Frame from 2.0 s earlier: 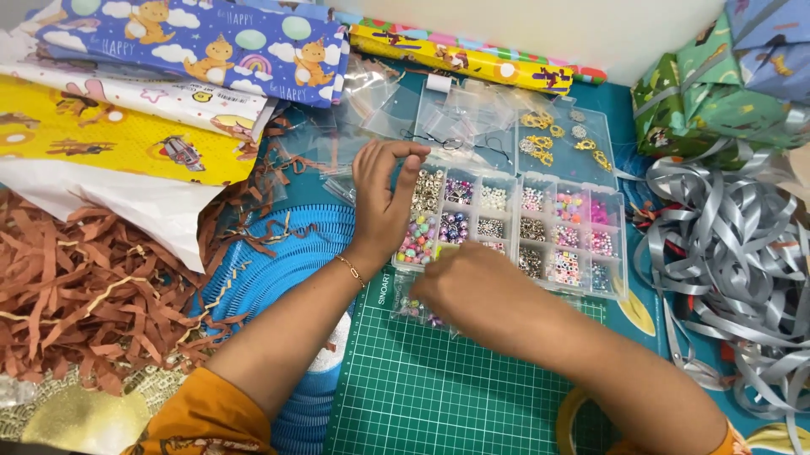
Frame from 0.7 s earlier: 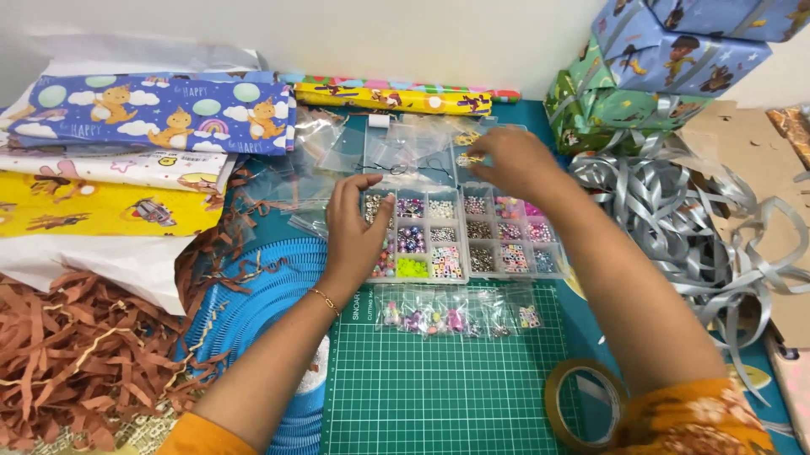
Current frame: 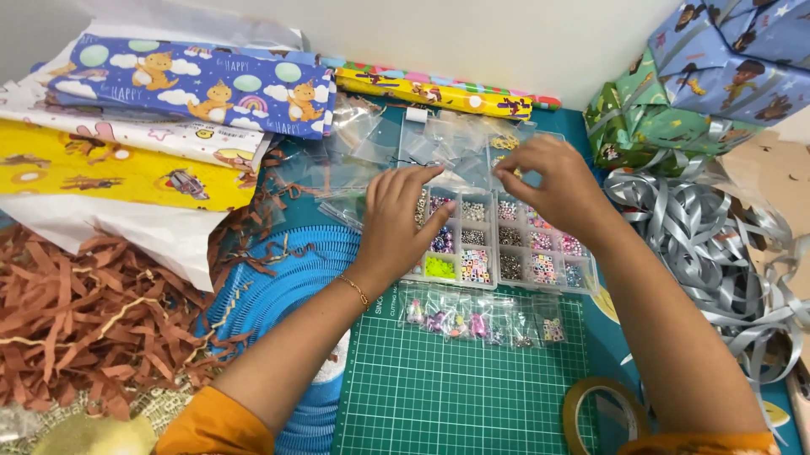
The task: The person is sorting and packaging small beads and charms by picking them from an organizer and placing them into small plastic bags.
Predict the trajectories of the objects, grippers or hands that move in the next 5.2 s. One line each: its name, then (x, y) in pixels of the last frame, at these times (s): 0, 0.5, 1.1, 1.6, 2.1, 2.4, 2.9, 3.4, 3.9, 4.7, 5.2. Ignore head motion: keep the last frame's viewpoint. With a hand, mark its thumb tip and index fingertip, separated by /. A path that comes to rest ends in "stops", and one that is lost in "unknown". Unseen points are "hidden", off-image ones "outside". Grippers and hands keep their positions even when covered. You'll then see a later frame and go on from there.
small clear zip bag: (504, 181) (485, 227) (485, 230) (490, 221) (490, 230) (490, 232) (486, 235) (481, 235) (458, 193) (444, 203) (478, 240)
left hand: (451, 206)/(441, 171) (480, 232)/(484, 222) (490, 234)/(480, 208) (486, 235)/(485, 236) (486, 246)/(477, 257) (501, 247)/(503, 201) (490, 239)/(497, 216) (494, 249)/(495, 217) (469, 207)/(455, 176) (458, 216)/(444, 185) (494, 257)/(491, 219)
right hand: (496, 174)/(495, 172) (503, 227)/(493, 218) (502, 232)/(499, 232) (496, 237)/(498, 238) (511, 230)/(514, 242) (500, 237)/(503, 246) (487, 243)/(486, 235) (528, 233)/(510, 223) (574, 211)/(562, 200) (522, 240)/(505, 231) (509, 240)/(502, 235)

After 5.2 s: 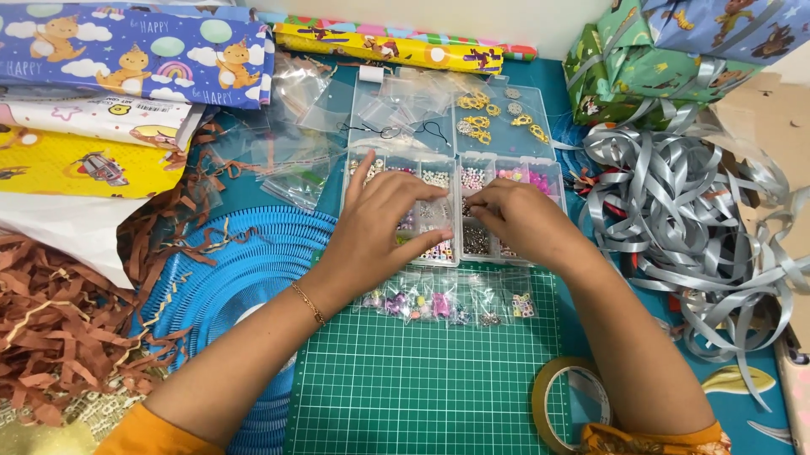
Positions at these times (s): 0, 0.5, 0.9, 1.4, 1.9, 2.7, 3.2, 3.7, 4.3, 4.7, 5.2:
small clear zip bag: (432, 216) (436, 224) (436, 225) (434, 224) (432, 219) (424, 201) (419, 194) (426, 203) (434, 222) stops
left hand: (451, 234)/(445, 192) (456, 243)/(450, 202) (455, 242)/(448, 205) (451, 238)/(436, 212) (450, 234)/(440, 196) (434, 213)/(434, 183) (417, 199)/(431, 177) (432, 213)/(442, 185) (447, 237)/(447, 201) (446, 239)/(445, 205) (447, 245)/(448, 208)
right hand: (477, 212)/(470, 207) (474, 206)/(470, 202) (490, 191)/(480, 190) (445, 205)/(438, 199) (449, 206)/(441, 202) (497, 185)/(485, 176) (493, 216)/(476, 209) (480, 205)/(474, 202) (459, 201)/(446, 197) (447, 206)/(433, 206) (447, 212)/(440, 211)

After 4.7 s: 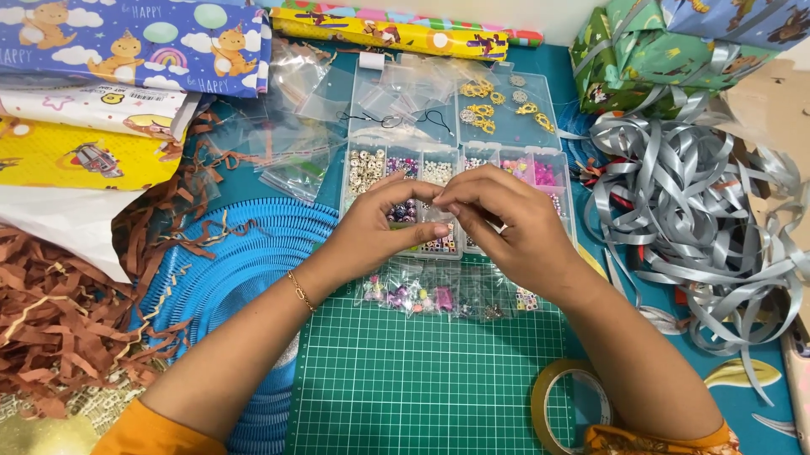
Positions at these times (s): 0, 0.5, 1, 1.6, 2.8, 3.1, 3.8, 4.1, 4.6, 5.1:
small clear zip bag: (435, 217) (435, 219) (403, 181) (405, 183) (409, 187) (421, 197) (434, 222) (435, 223) (439, 221) (448, 222)
left hand: (449, 233)/(448, 198) (450, 239)/(451, 202) (390, 171)/(419, 158) (395, 176)/(422, 160) (403, 183)/(426, 166) (425, 207)/(437, 177) (450, 243)/(453, 202) (449, 245)/(453, 202) (442, 225)/(456, 203) (450, 223)/(438, 218)
right hand: (451, 200)/(436, 200) (451, 207)/(444, 205) (491, 209)/(477, 199) (488, 198)/(480, 193) (485, 192)/(479, 188) (488, 188)/(479, 182) (452, 210)/(441, 207) (456, 212)/(441, 208) (461, 215)/(450, 208) (457, 220)/(459, 217)

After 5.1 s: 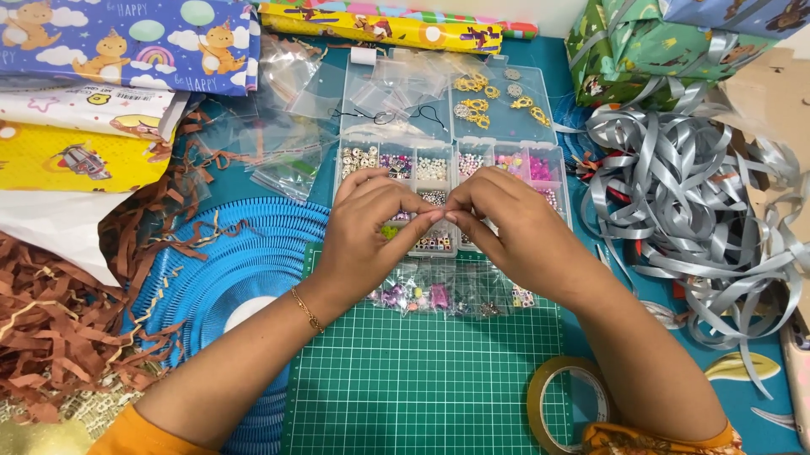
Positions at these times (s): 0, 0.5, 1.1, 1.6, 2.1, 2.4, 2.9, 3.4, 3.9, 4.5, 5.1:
small clear zip bag: (442, 220) (454, 235) (461, 326) (369, 316) stops
small clear zip bag: hidden hidden hidden hidden hidden hidden (416, 96) (418, 162) (415, 176) (417, 184) (423, 186)
left hand: (442, 221)/(431, 216) (456, 245)/(442, 232) (447, 230)/(448, 218) (410, 176)/(412, 171) (336, 124)/(339, 121) (329, 130)/(327, 124) (331, 141)/(337, 130) (413, 177)/(411, 169) (429, 196)/(409, 195) (410, 195)/(394, 218) (413, 191)/(401, 209)
right hand: (450, 218)/(452, 215) (465, 237)/(465, 233) (471, 330)/(479, 329) (380, 296)/(369, 291) (470, 209)/(454, 198) (459, 139)/(455, 125) (424, 92)/(422, 91) (433, 174)/(425, 160) (429, 184)/(427, 185) (429, 192)/(432, 206) (436, 183)/(442, 200)

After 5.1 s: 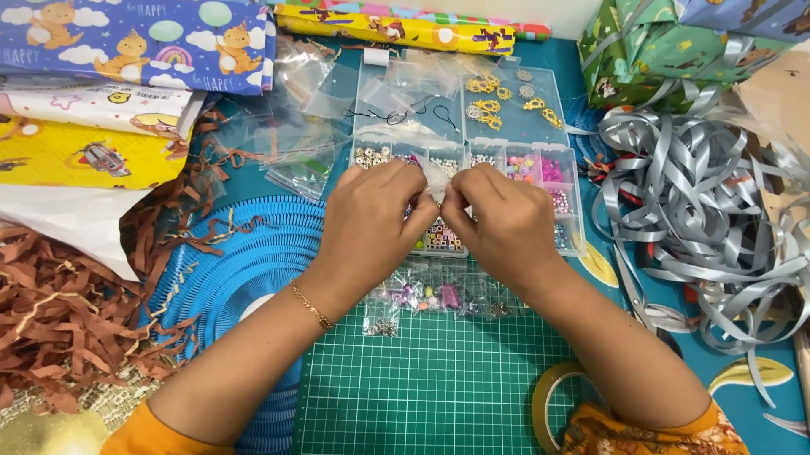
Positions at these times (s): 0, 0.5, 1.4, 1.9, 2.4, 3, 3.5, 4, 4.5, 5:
small clear zip bag: (438, 185) (434, 184) (389, 159) (386, 156) (380, 160) (394, 172) (395, 175) (403, 194) (408, 199) (407, 206)
purple and pink metallic beads: hidden hidden hidden (408, 210) (415, 196) (420, 181) (422, 178) (436, 151) (433, 152) (440, 146)
left hand: (428, 190)/(416, 207) (444, 191)/(442, 162) (404, 171)/(397, 129) (402, 169)/(395, 129) (399, 164)/(391, 125) (410, 183)/(407, 142) (410, 187)/(407, 146) (430, 208)/(426, 170) (431, 211)/(428, 181) (414, 212)/(425, 184)
right hand: (450, 182)/(456, 199) (448, 184)/(455, 200) (414, 218)/(407, 216) (412, 218)/(407, 216) (423, 201)/(411, 194) (427, 188)/(416, 183) (426, 182)/(415, 177) (445, 158)/(434, 149) (440, 158)/(431, 148) (448, 153)/(439, 142)

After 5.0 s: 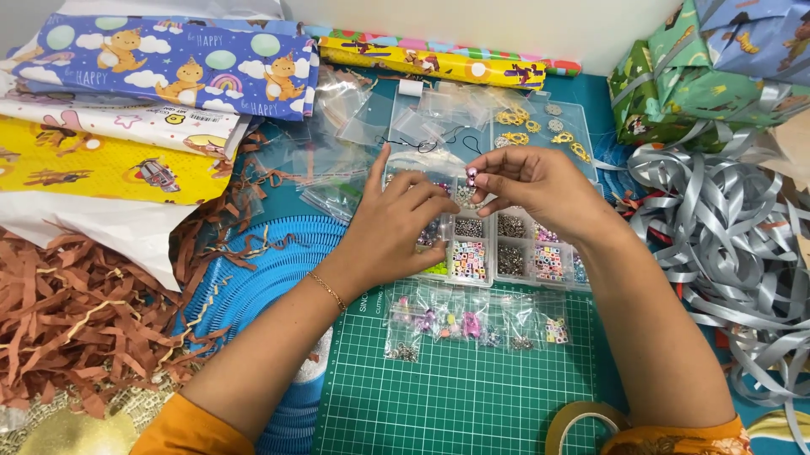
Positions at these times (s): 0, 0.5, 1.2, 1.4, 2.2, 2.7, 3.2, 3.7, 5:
small clear zip bag: (434, 231) (430, 200) (436, 205) (439, 208) (438, 217) (461, 207) (458, 222) (431, 378) (431, 378)
purple and pink metallic beads: (471, 177) (467, 180) (441, 198) (444, 200) (438, 215) (460, 215) (455, 232) (432, 392) (432, 392)
left hand: (442, 238)/(454, 212) (444, 215)/(448, 173) (458, 219)/(455, 176) (462, 220)/(456, 175) (470, 219)/(463, 183) (455, 200)/(455, 186) (457, 209)/(453, 209) (386, 154)/(402, 145) (361, 163)/(377, 154)
right hand: (479, 184)/(470, 173) (478, 189)/(469, 175) (461, 196)/(459, 185) (460, 194)/(467, 183) (452, 202)/(451, 213) (482, 208)/(473, 194) (475, 213)/(471, 212) (445, 337)/(443, 339) (484, 269)/(474, 250)

